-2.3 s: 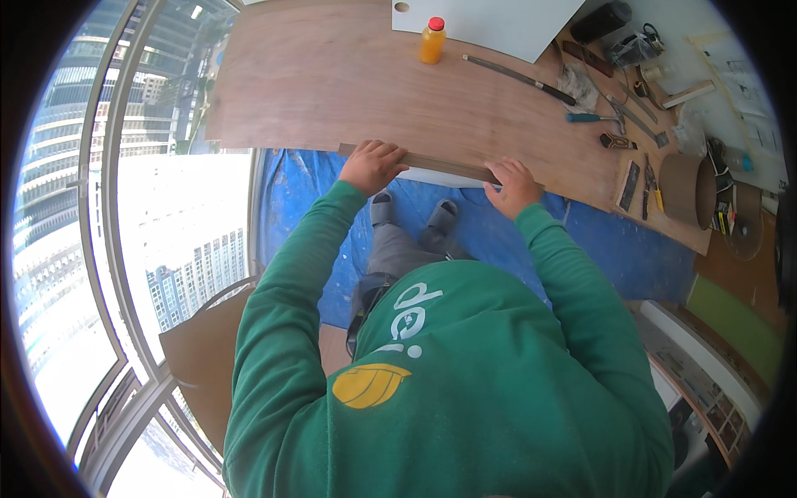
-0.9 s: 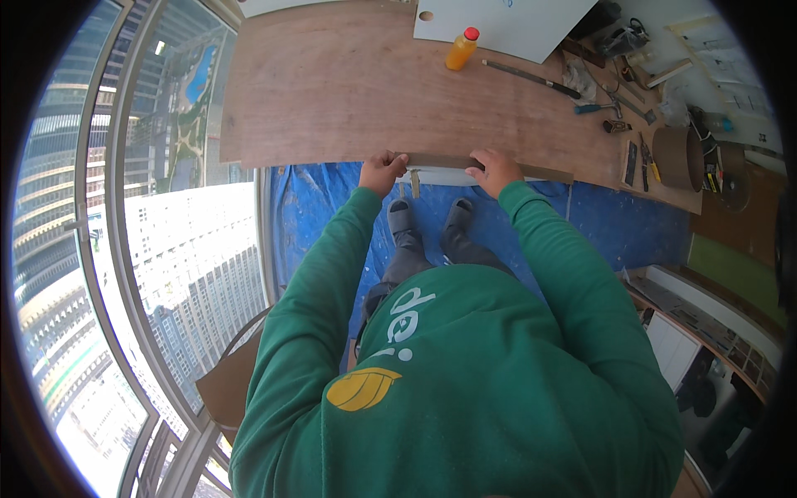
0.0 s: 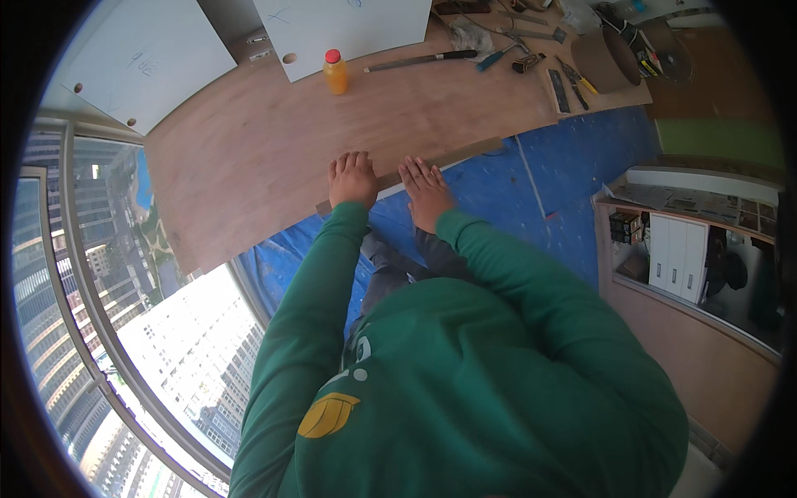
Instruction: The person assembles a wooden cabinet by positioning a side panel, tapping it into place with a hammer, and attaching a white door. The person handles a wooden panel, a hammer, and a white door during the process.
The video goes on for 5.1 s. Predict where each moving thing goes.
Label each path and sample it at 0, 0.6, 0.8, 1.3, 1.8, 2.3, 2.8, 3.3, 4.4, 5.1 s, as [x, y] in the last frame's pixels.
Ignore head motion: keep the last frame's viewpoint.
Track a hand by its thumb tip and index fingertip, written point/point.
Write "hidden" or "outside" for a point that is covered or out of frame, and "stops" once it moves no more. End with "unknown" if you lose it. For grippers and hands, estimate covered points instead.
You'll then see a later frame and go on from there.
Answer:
white wooden panel with brown edge strip: [408, 176] [409, 179] [402, 181] [407, 178] [410, 177] [405, 175] [386, 194] [378, 192] [378, 192] [406, 173]
claw hammer with teal handle: [501, 54] [501, 54] [501, 54] [501, 54] [501, 54] [501, 54] [498, 56] [494, 58] [522, 48] [589, 63]
left hand: [368, 163]/[364, 153] [368, 165]/[366, 156] [368, 164]/[367, 155] [368, 164]/[366, 155] [379, 164]/[370, 162] [396, 186]/[376, 184] [398, 184]/[370, 171] [432, 321]/[424, 330] [416, 312]/[415, 319] [396, 170]/[384, 151]
right hand: [410, 202]/[403, 166] [431, 190]/[438, 156] [405, 202]/[403, 170] [448, 181]/[442, 150] [492, 229]/[498, 221] [519, 216]/[524, 218] [479, 70]/[479, 66] [470, 62]/[472, 59] [501, 45]/[506, 50] [572, 65]/[571, 71]

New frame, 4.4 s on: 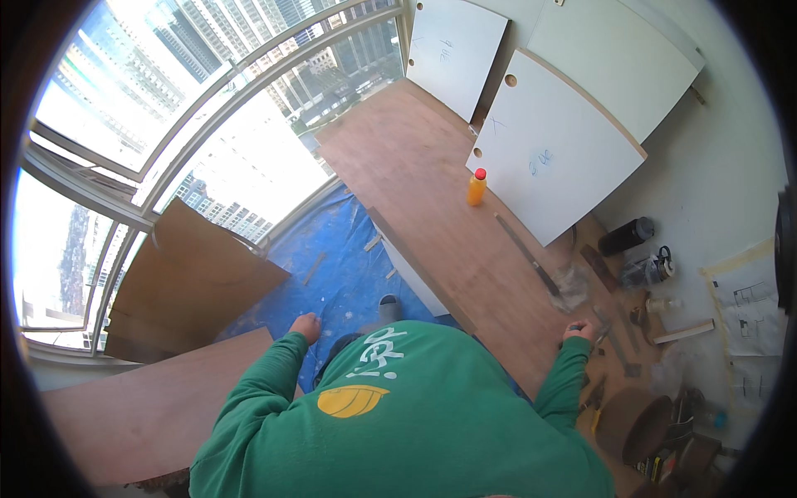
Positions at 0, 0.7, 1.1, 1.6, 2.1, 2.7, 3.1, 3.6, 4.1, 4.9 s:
white wooden panel with brown edge strip: [412, 269] [436, 287] [435, 291] [436, 281] [432, 291] [431, 297] [434, 299] [428, 303] stops
claw hammer with teal handle: [595, 337] [605, 384] [471, 405] [460, 311] [445, 295] [448, 301] [469, 330] [467, 374] [459, 318] [450, 304]
left hand: [321, 320]/[315, 322] [422, 256]/[433, 244] [411, 270]/[415, 257] [411, 261]/[412, 247] [412, 268]/[410, 253] [411, 270]/[412, 254] [411, 270]/[412, 254] [407, 273]/[408, 256] [403, 261]/[407, 249] [398, 258]/[400, 245]
right hand: [588, 320]/[585, 326] [588, 366]/[583, 370] [453, 388]/[447, 393] [451, 317]/[432, 325] [434, 299]/[420, 309] [434, 303]/[423, 311] [462, 330]/[440, 338] [462, 369]/[446, 358] [450, 319]/[432, 326] [439, 299]/[424, 310]

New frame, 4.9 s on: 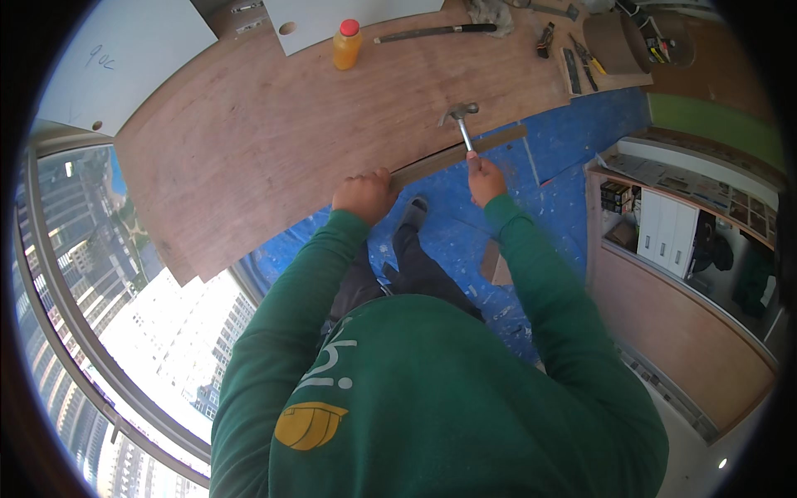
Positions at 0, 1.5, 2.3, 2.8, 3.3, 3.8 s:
claw hammer with teal handle: [468, 143] [476, 143] [485, 130] [395, 172] [409, 165] [364, 189]
left hand: [399, 191]/[378, 184] [393, 189]/[373, 182] [379, 194]/[363, 185] [362, 206]/[346, 200] [358, 212]/[351, 190] [360, 206]/[357, 190]
right hand: [467, 154]/[466, 175] [476, 156]/[464, 175] [488, 138]/[479, 163] [400, 189]/[403, 205] [411, 179]/[407, 198] [367, 203]/[369, 214]

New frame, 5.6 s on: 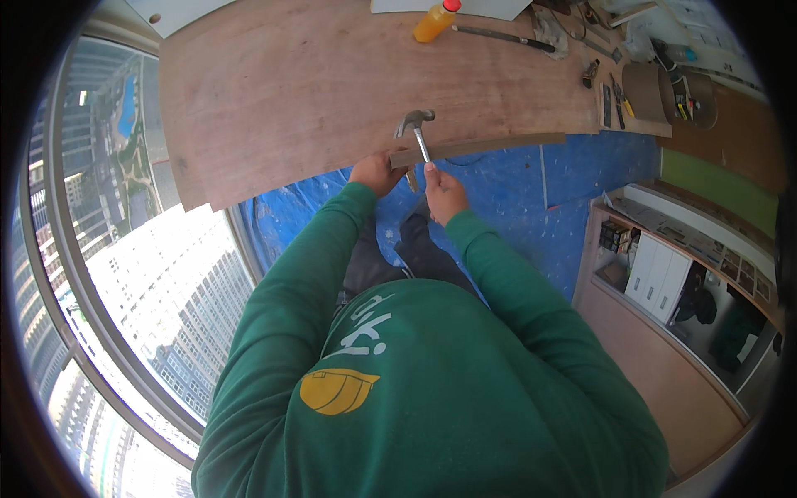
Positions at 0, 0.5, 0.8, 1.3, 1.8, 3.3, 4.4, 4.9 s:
claw hammer with teal handle: [425, 152] [417, 155] [449, 184] [449, 193] [445, 179] [412, 161] [479, 139] [408, 150]
right hand: [431, 164]/[428, 187] [413, 170]/[416, 190] [450, 199]/[455, 211] [444, 207]/[455, 217] [441, 194]/[453, 208] [419, 174]/[429, 187] [477, 150]/[479, 166] [412, 163]/[417, 179]

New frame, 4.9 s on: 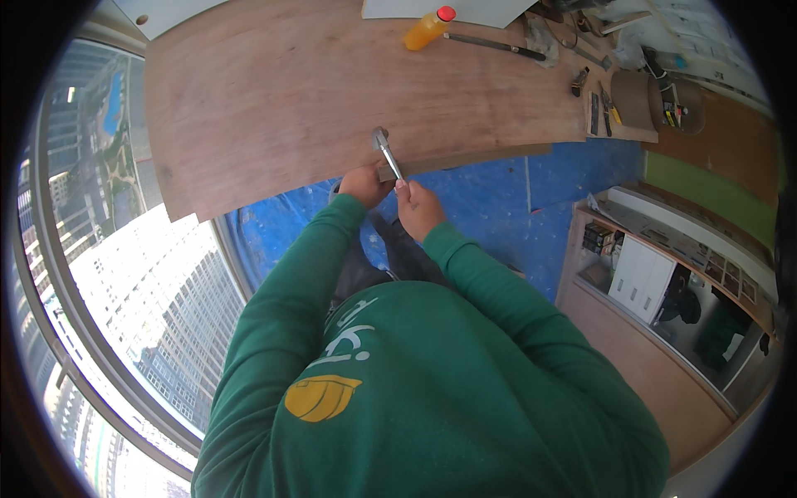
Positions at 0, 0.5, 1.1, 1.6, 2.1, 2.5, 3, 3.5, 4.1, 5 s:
white wooden panel with brown edge strip: [453, 159] [455, 160] [465, 157] [469, 158] [472, 161] [468, 154] [465, 145] [461, 151] stops
claw hammer with teal handle: [395, 168] [391, 173] [515, 157] [503, 151] [541, 166] [540, 195] [515, 182] [503, 148] [540, 156] [505, 144]
left hand: [396, 178]/[394, 165] [397, 179]/[393, 167] [397, 175]/[392, 163] [395, 177]/[388, 165] [378, 206]/[374, 193] [488, 143]/[483, 138] [470, 154]/[449, 142] [456, 164]/[430, 153] [459, 165]/[434, 155] [460, 164]/[437, 155]
right hand: [398, 181]/[403, 197] [398, 187]/[405, 201] [508, 164]/[503, 181] [501, 156]/[496, 171] [535, 173]/[527, 187] [535, 206]/[529, 218] [519, 197]/[511, 207] [508, 158]/[501, 173] [536, 165]/[524, 178] [512, 153]/[504, 168]

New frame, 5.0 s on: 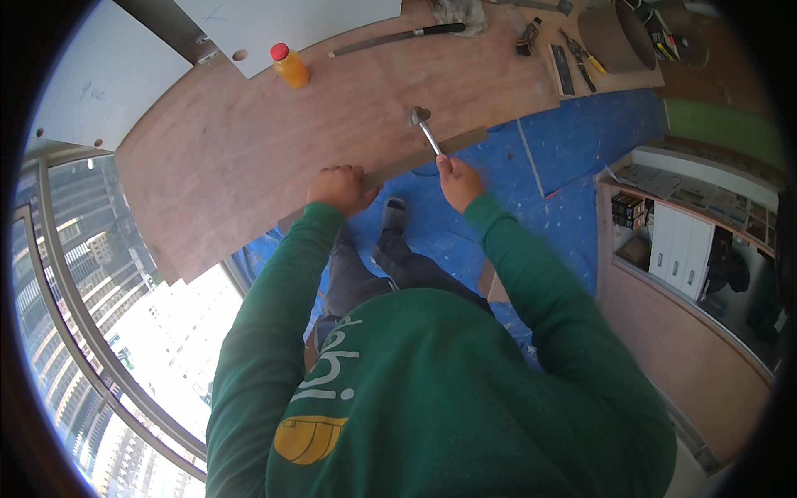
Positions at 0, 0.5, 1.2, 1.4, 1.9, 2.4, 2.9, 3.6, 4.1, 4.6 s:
claw hammer with teal handle: [435, 144] [485, 160] [479, 185] [483, 167] [469, 163] [460, 165] [461, 145] [445, 139] stops
right hand: [442, 154]/[444, 171] [484, 174]/[484, 200] [483, 194]/[481, 220] [483, 182]/[481, 210] [470, 179]/[473, 208] [463, 179]/[469, 209] [466, 161]/[463, 184] [447, 153]/[450, 171] [446, 156]/[447, 174] [455, 152]/[456, 170]

